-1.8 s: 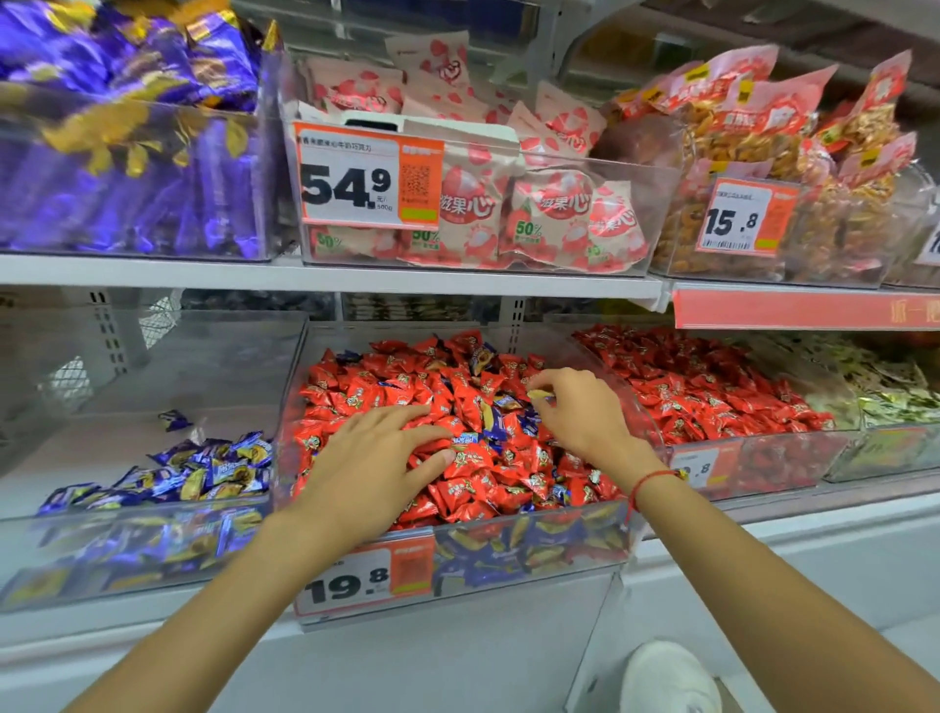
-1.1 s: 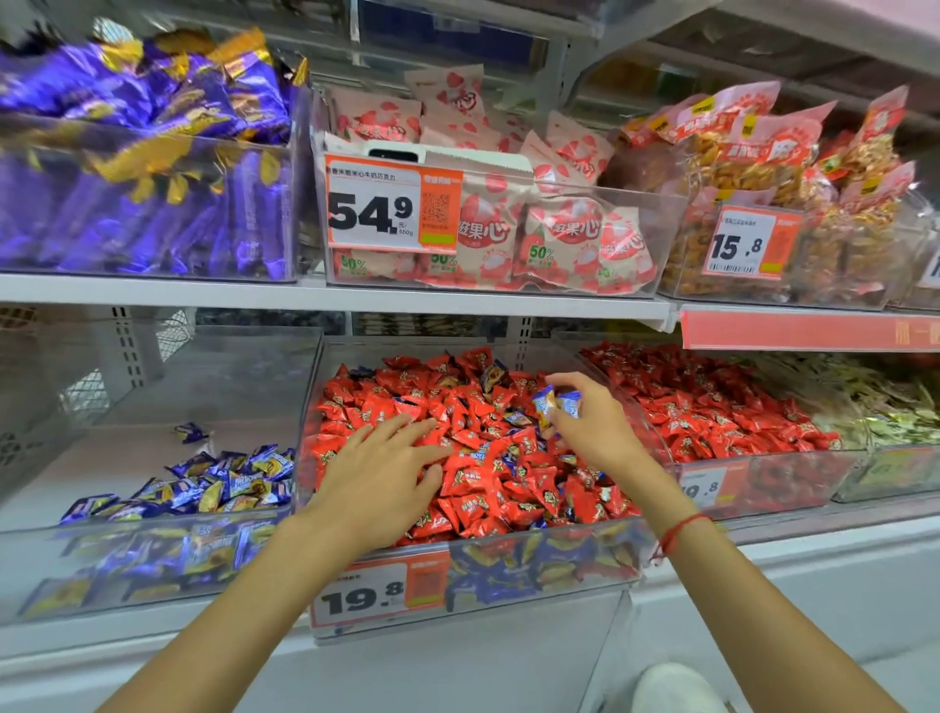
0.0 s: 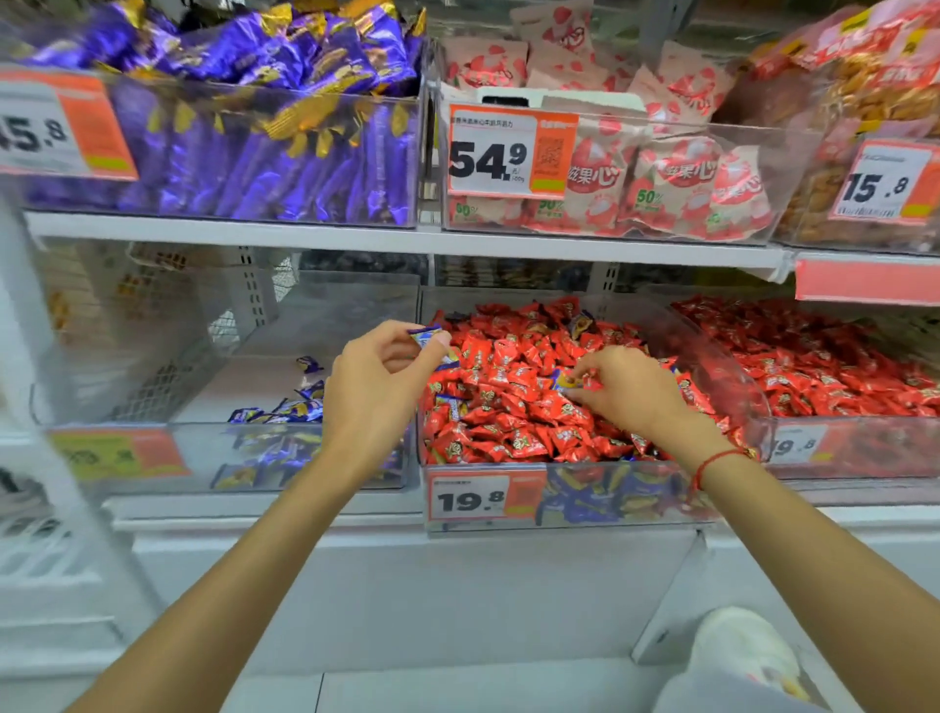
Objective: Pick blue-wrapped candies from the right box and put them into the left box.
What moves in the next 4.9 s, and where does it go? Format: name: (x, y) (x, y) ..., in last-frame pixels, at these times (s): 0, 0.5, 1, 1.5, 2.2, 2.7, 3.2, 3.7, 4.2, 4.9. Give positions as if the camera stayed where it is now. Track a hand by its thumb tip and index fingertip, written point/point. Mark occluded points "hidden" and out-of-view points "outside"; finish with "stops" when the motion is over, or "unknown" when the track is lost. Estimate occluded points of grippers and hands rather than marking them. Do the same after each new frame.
blue-wrapped candy: (433, 343) (316, 356) hidden hidden hidden hidden hidden hidden hidden hidden
blue-wrapped candy: (566, 382) (388, 325) hidden hidden hidden hidden hidden hidden hidden hidden
blue-wrapped candy: hidden hidden hidden hidden hidden (585, 349) (514, 331) (474, 320) (490, 343) (503, 335)
bunch of blue-wrapped candies: hidden hidden hidden hidden hidden hidden hidden hidden (595, 337) (596, 314)
left hand: (449, 332)/(439, 341) (333, 349)/(329, 347) (306, 361)/(312, 330) (533, 349)/(535, 313) (542, 365)/(546, 347) (566, 363)/(555, 330) (528, 327)/(515, 303) (476, 323)/(491, 304) (495, 342)/(505, 327) (502, 338)/(513, 325)
right hand: (563, 387)/(568, 375) (391, 344)/(408, 343) (394, 375)/(356, 321) (617, 374)/(596, 366) (601, 376)/(586, 363) (598, 356)/(589, 347) (512, 354)/(531, 313) (536, 366)/(532, 346) (597, 327)/(572, 323) (576, 298)/(563, 302)

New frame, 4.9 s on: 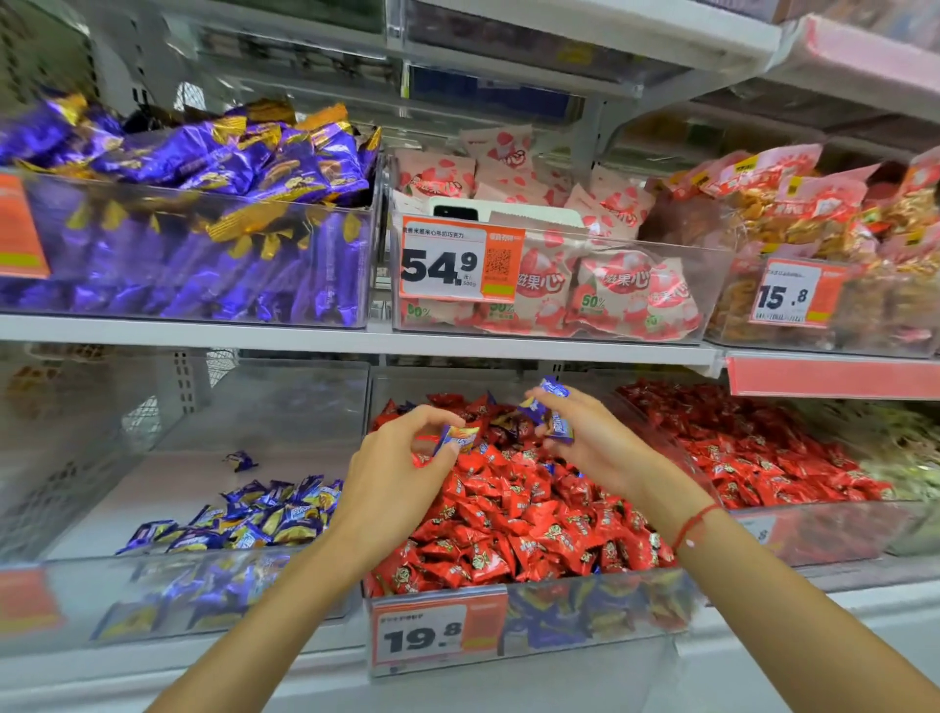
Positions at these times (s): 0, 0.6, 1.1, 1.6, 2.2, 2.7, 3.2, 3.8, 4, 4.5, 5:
blue-wrapped candy: hidden hidden hidden (407, 496) (436, 488) (536, 440) (541, 439) (500, 478) (476, 467) (288, 453) hidden
blue-wrapped candy: hidden hidden hidden (439, 501) (439, 501) (439, 501) (448, 462) (307, 461) (317, 474) hidden hidden
left hand: (456, 440)/(467, 427) (261, 439)/(258, 408) (356, 518)/(369, 449) (356, 532)/(373, 454) (369, 517)/(376, 451) (433, 467)/(466, 458) (464, 468)/(445, 451) (314, 467)/(303, 459) (315, 477)/(310, 461) (258, 466)/(256, 437) (416, 460)/(446, 446)
right hand: (529, 392)/(517, 396) (313, 440)/(295, 396) (399, 521)/(380, 500) (488, 464)/(471, 455) (440, 495)/(446, 459) (511, 448)/(513, 442) (525, 443)/(513, 441) (483, 485)/(495, 469) (481, 458)/(490, 463) (292, 451)/(297, 422) (502, 515)/(516, 456)

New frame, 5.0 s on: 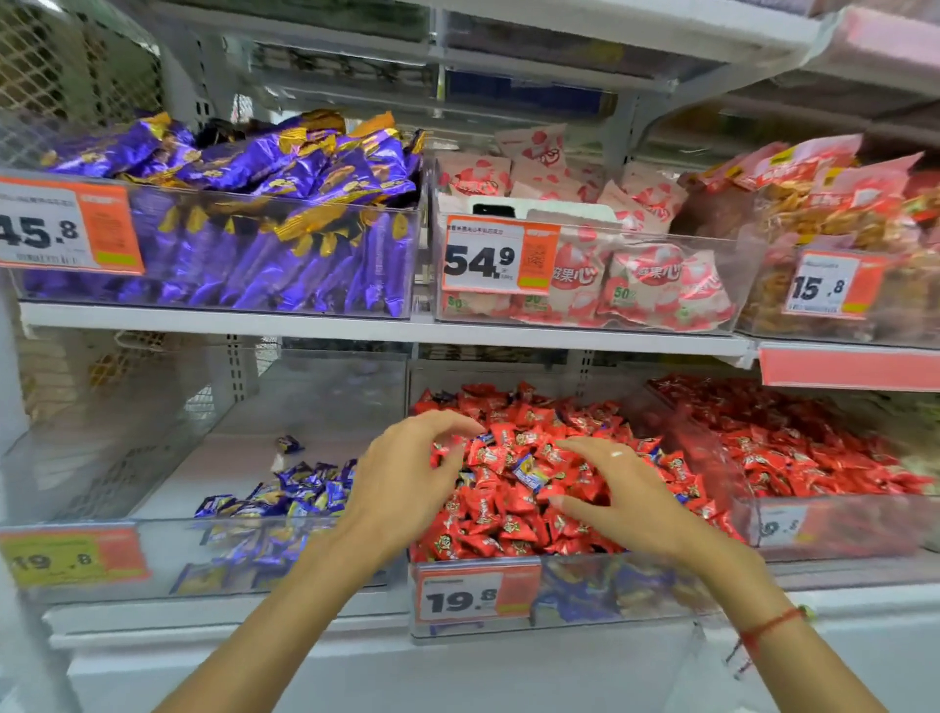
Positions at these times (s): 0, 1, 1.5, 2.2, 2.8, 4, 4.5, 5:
blue-wrapped candy: (530, 475) (356, 454) hidden hidden hidden hidden hidden hidden
blue-wrapped candy: hidden hidden hidden (478, 460) (435, 407) (464, 406) (362, 406) hidden
bunch of blue-wrapped candies: hidden hidden hidden hidden (457, 446) (480, 449) (450, 421) hidden
left hand: (458, 439)/(486, 427) (371, 451)/(352, 410) (421, 453)/(413, 416) (421, 454)/(414, 419) (436, 411)/(432, 384) (437, 398)/(447, 389) (353, 401)/(343, 406) (348, 413)/(353, 408)
right hand: (538, 494)/(550, 441) (558, 478)/(558, 441) (447, 415)/(451, 387) (482, 467)/(464, 452) (447, 406)/(432, 411) (457, 418)/(450, 432) (437, 407)/(432, 407) (430, 399)/(413, 374)

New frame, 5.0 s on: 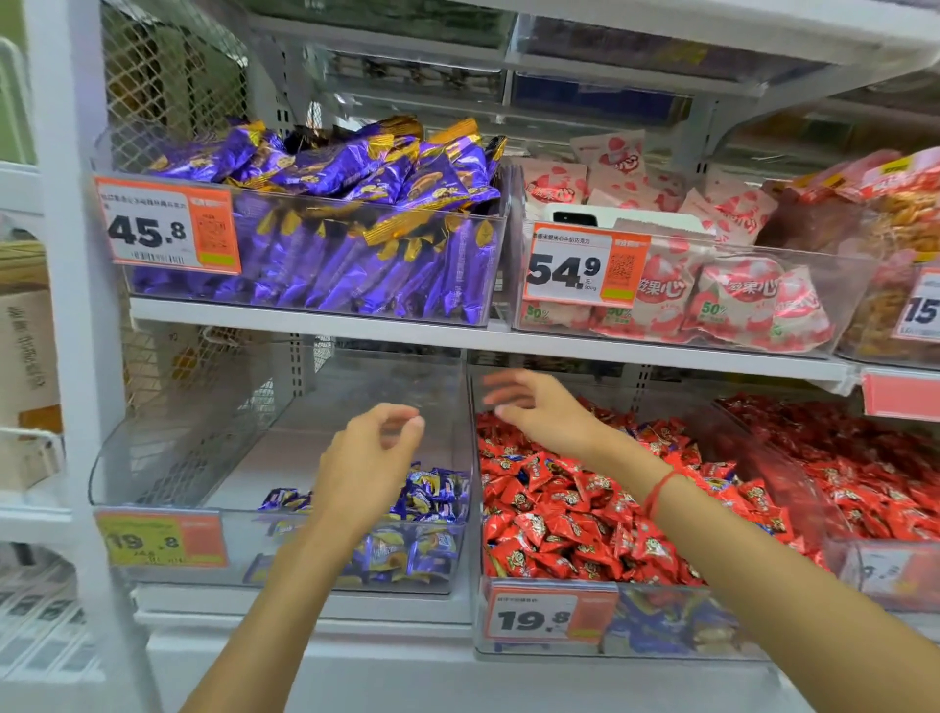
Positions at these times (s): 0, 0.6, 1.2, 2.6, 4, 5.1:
blue-wrapped candy: hidden (526, 450) (562, 430) hidden hidden hidden
red-wrapped candy: hidden (500, 468) (549, 400) hidden hidden hidden
bunch of blue-wrapped candies: hidden hidden hidden hidden (678, 483) (802, 461)
left hand: (419, 419)/(422, 414) (490, 455)/(477, 429) (568, 432)/(544, 424) (402, 422)/(416, 406) (673, 512)/(656, 500) (648, 484)/(651, 477)
right hand: (497, 408)/(479, 382) (512, 470)/(497, 448) (562, 419)/(545, 403) (520, 470)/(495, 433) (698, 482)/(697, 467) (810, 449)/(795, 441)

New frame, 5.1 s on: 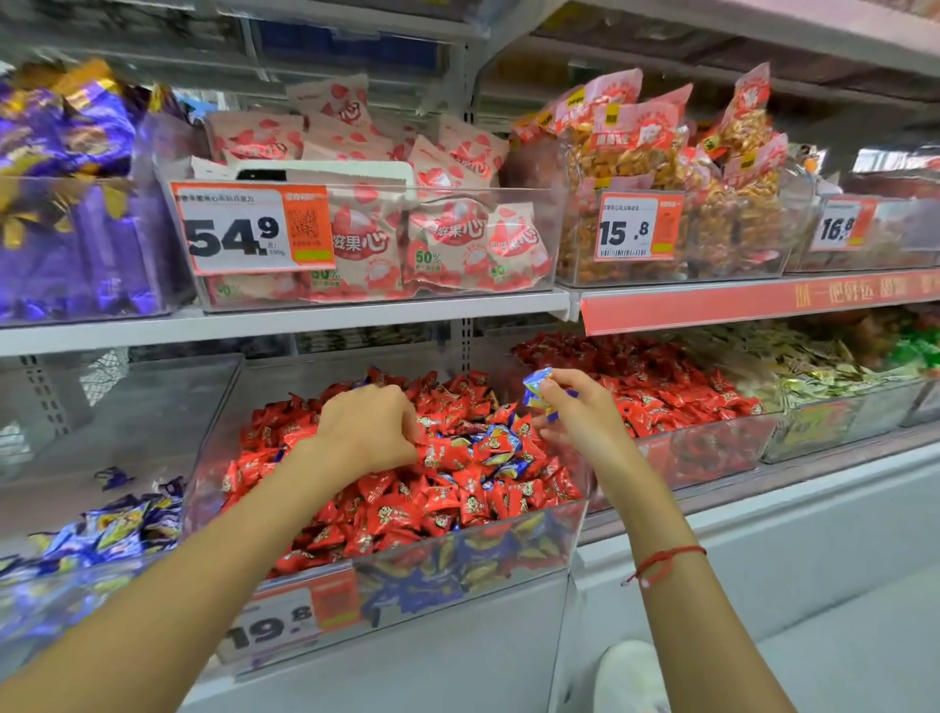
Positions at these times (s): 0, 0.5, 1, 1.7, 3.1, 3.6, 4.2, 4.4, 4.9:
bunch of blue-wrapped candies: (539, 390) (559, 385) (529, 405) (460, 416) hidden hidden hidden hidden hidden
blue-wrapped candy: hidden hidden (453, 444) (394, 398) hidden hidden hidden hidden hidden
blue-wrapped candy: hidden hidden hidden hidden hidden hidden (433, 441) (433, 441) (461, 392)
left hand: (415, 444)/(420, 436) (516, 480)/(508, 436) (467, 430)/(461, 443) (398, 399)/(377, 425) (59, 482)/(83, 439) (442, 418)/(462, 405) (388, 458)/(410, 439) (390, 456)/(405, 433) (417, 422)/(418, 390)
right hand: (542, 377)/(534, 373) (560, 380)/(547, 365) (531, 394)/(513, 378) (458, 404)/(441, 379) (172, 467)/(143, 456) (527, 468)/(514, 453) (451, 461)/(480, 433) (448, 450)/(463, 434) (434, 411)/(426, 408)

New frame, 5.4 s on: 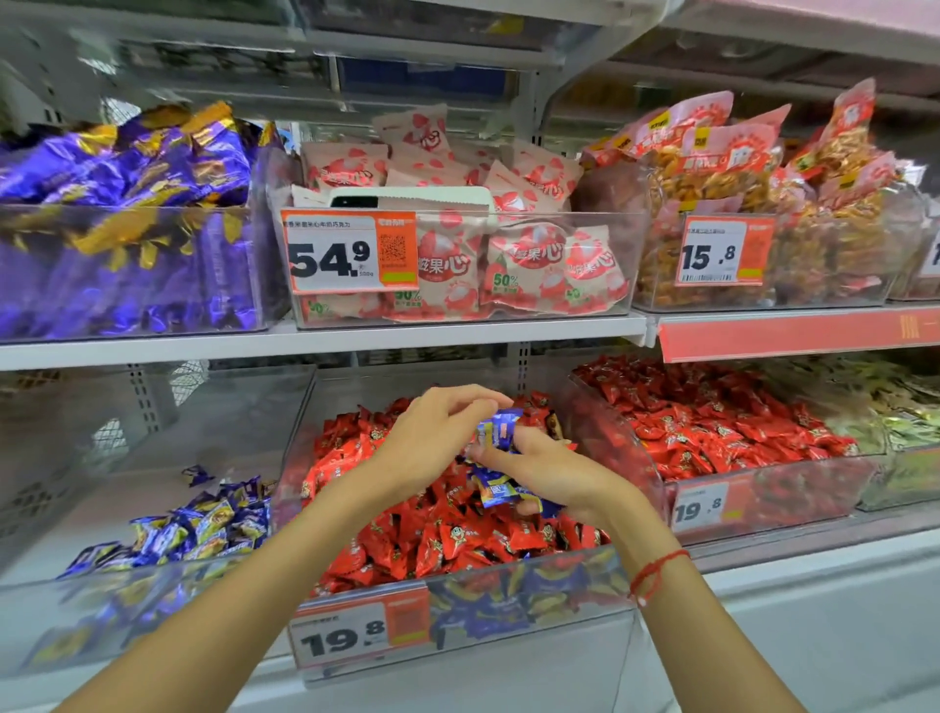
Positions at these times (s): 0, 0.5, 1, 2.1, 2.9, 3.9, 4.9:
blue-wrapped candy: (496, 431) (149, 397) hidden hidden hidden hidden hidden
bunch of blue-wrapped candies: (502, 487) (177, 439) hidden hidden hidden hidden hidden
blue-wrapped candy: hidden hidden hidden (489, 458) (528, 423) (267, 412) hidden
left hand: (496, 401)/(519, 404) (166, 390)/(155, 354) (156, 492)/(189, 464) (448, 481)/(450, 453) (476, 450)/(483, 409) (298, 423)/(282, 387) (496, 474)/(488, 463)
right hand: (462, 444)/(462, 455) (238, 408)/(237, 419) (234, 467)/(220, 465) (482, 461)/(472, 450) (532, 417)/(532, 401) (450, 433)/(440, 430) (610, 460)/(580, 442)

